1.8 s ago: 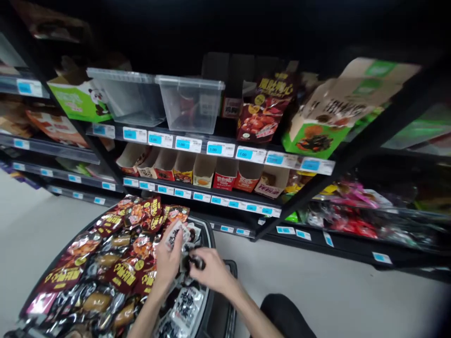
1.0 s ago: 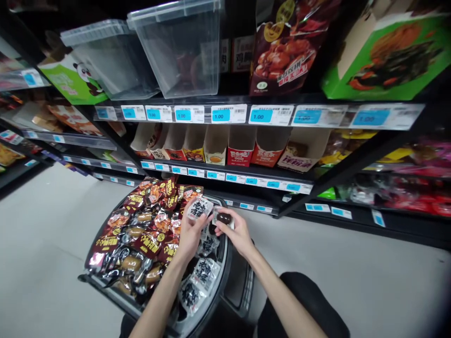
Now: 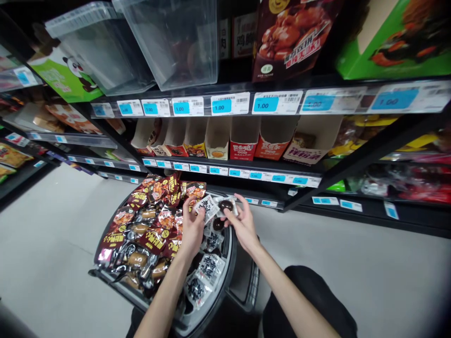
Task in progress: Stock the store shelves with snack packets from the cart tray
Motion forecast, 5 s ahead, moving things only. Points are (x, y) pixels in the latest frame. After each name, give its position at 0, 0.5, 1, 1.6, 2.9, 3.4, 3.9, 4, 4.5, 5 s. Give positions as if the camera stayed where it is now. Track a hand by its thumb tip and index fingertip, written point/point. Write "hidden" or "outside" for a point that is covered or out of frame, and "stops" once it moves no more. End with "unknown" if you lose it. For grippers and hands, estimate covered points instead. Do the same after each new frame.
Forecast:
small white packet with dark round snack: (204, 207) (204, 206) (196, 203) (209, 217) (4, 8) hidden hidden hidden hidden hidden
small white packet with dark round snack: (226, 206) (218, 210) (213, 214) (216, 214) (18, 1) hidden hidden hidden hidden hidden
left hand: (204, 207)/(196, 198) (206, 209)/(201, 201) (188, 201)/(197, 195) (202, 205)/(215, 206) outside/(24, 6) unknown
right hand: (225, 209)/(232, 195) (216, 218)/(220, 210) (213, 221)/(219, 225) (218, 218)/(218, 208) unknown

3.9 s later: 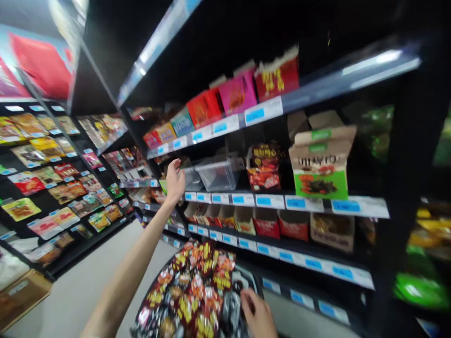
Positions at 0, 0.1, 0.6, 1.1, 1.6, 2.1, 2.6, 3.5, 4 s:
small white packet with dark round snack: hidden hidden hidden hidden (243, 295) (248, 294) (224, 271) (223, 275) (217, 275)
small white packet with dark round snack: hidden hidden hidden hidden hidden hidden (243, 292) (265, 283) (275, 289)
left hand: (185, 172)/(183, 162) (200, 200)/(204, 194) (243, 299)/(248, 283) (242, 302)/(248, 292) (245, 305)/(246, 290) (237, 301)/(244, 286) (225, 268)/(222, 263) (221, 266)/(223, 268) (212, 265)/(223, 270)

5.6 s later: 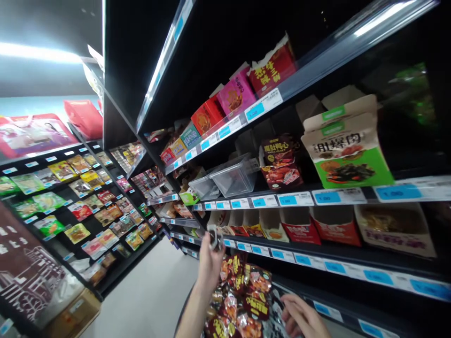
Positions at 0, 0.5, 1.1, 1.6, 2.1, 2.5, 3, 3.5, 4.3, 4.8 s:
small white packet with dark round snack: (214, 239) (186, 173) hidden hidden hidden hidden hidden hidden hidden hidden
small white packet with dark round snack: (217, 238) (188, 173) hidden hidden hidden hidden hidden hidden hidden hidden
left hand: (208, 232)/(211, 232) (185, 167)/(181, 170) (197, 180)/(193, 172) outside outside outside (277, 334)/(279, 328) (262, 317)/(265, 320) (258, 312)/(260, 312) (255, 306)/(259, 309)

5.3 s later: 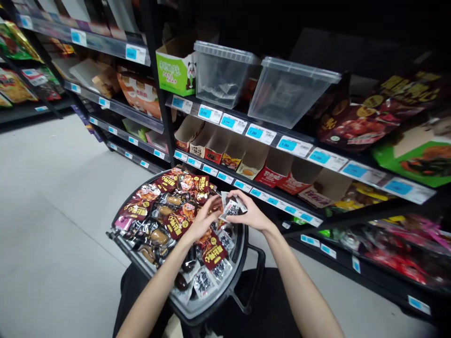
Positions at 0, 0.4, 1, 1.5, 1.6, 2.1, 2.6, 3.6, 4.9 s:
small white packet with dark round snack: (231, 209) (237, 203) (226, 204) (204, 197) (201, 195) (195, 200) (203, 209) stops
small white packet with dark round snack: (228, 200) (234, 198) (232, 197) (237, 193) (233, 195) (232, 196) (217, 203) (214, 199) (214, 199)
small white packet with dark round snack: hidden hidden hidden (242, 198) (240, 200) (239, 201) (226, 213) (228, 215) (233, 196)
red-orange snack packet: hidden (219, 214) (223, 223) (220, 221) stops
left hand: (221, 211)/(221, 195) (226, 223)/(224, 199) (222, 215)/(221, 196) (202, 198)/(197, 186) (201, 199)/(194, 185) (192, 193)/(205, 192) (209, 207)/(215, 207) (210, 210)/(213, 204) (202, 207)/(209, 206)
right hand: (226, 218)/(229, 198) (233, 214)/(234, 195) (222, 210)/(228, 192) (229, 198)/(234, 188) (227, 200)/(234, 188) (225, 200)/(231, 189) (221, 213)/(218, 192) (223, 210)/(218, 200) (238, 191)/(237, 190)

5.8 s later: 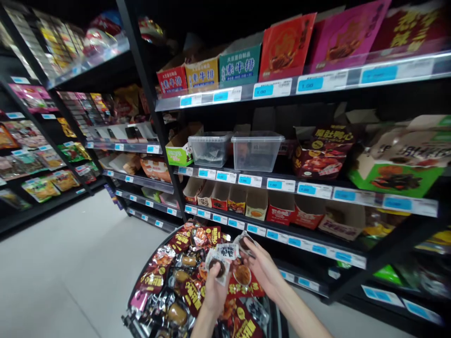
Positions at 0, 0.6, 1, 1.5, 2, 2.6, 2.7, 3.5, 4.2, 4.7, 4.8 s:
small white packet with dark round snack: (217, 268) (192, 182) hidden hidden hidden hidden hidden hidden hidden hidden hidden
small white packet with dark round snack: (227, 252) (204, 175) hidden hidden hidden hidden hidden hidden hidden hidden hidden
small white packet with dark round snack: (245, 244) (245, 242) (247, 240) (246, 239) (250, 237) (212, 127) hidden hidden hidden hidden hidden
left hand: (219, 262)/(221, 260) (205, 178)/(202, 175) unknown
right hand: (244, 240)/(244, 239) (244, 237)/(245, 238) (245, 233)/(246, 236) (249, 230)/(246, 237) (253, 228)/(247, 239) (244, 233)/(237, 241) (245, 233)/(238, 241) (244, 243)/(243, 238) (251, 283)/(241, 271) (239, 280)/(234, 265) (241, 282)/(235, 268)

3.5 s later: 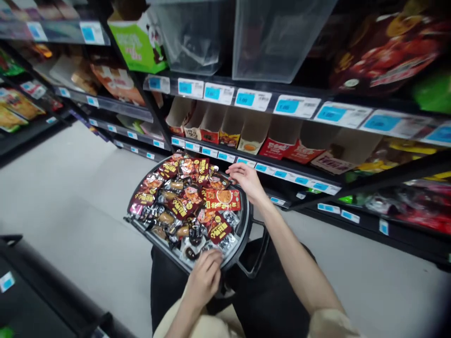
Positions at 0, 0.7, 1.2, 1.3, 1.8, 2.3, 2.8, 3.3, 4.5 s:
left hand: (215, 267)/(227, 260) (216, 265)/(224, 263) (206, 274)/(216, 267) (200, 275)/(210, 265) (156, 238)/(174, 212) (163, 235)/(177, 217) (166, 237)/(174, 237) (162, 237)/(173, 227) (208, 213)/(207, 210)
right hand: (229, 174)/(228, 170) (230, 203)/(224, 195) (221, 201)/(218, 190) (222, 203)/(219, 193) (222, 204)/(219, 194) (223, 206)/(219, 193) (221, 204)/(219, 194) (220, 204)/(218, 194) (213, 175)/(214, 171)

